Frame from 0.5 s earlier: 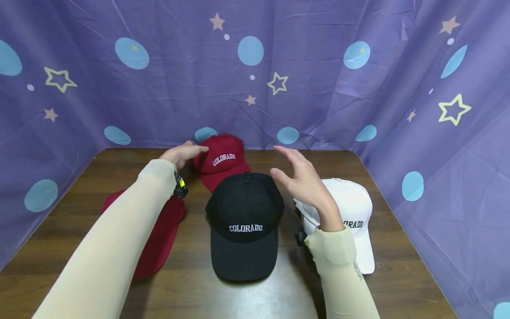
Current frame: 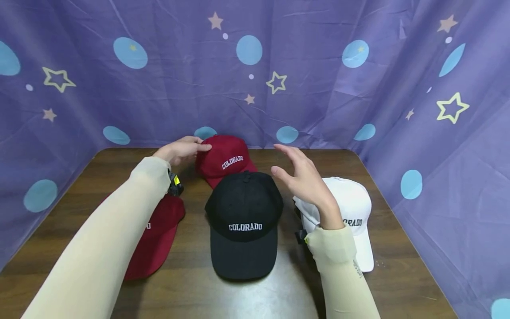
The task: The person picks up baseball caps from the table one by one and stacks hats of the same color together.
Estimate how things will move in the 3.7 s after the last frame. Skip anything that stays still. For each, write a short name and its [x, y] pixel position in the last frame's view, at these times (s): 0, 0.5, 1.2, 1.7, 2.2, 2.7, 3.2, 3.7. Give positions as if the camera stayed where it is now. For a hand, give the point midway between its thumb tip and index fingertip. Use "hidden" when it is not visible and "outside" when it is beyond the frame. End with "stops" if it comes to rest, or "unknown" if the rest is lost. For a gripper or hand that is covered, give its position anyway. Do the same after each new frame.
red Colorado baseball cap: [227, 162] [216, 139] [198, 158] [194, 203] [176, 241] [125, 240] [121, 236] hidden
left hand: [203, 148] [204, 112] [167, 120] [161, 163] [147, 195] [102, 184] [106, 190] unknown
right hand: [267, 157] [267, 156] [258, 153] [230, 172] [199, 212] [152, 196] [145, 198] unknown

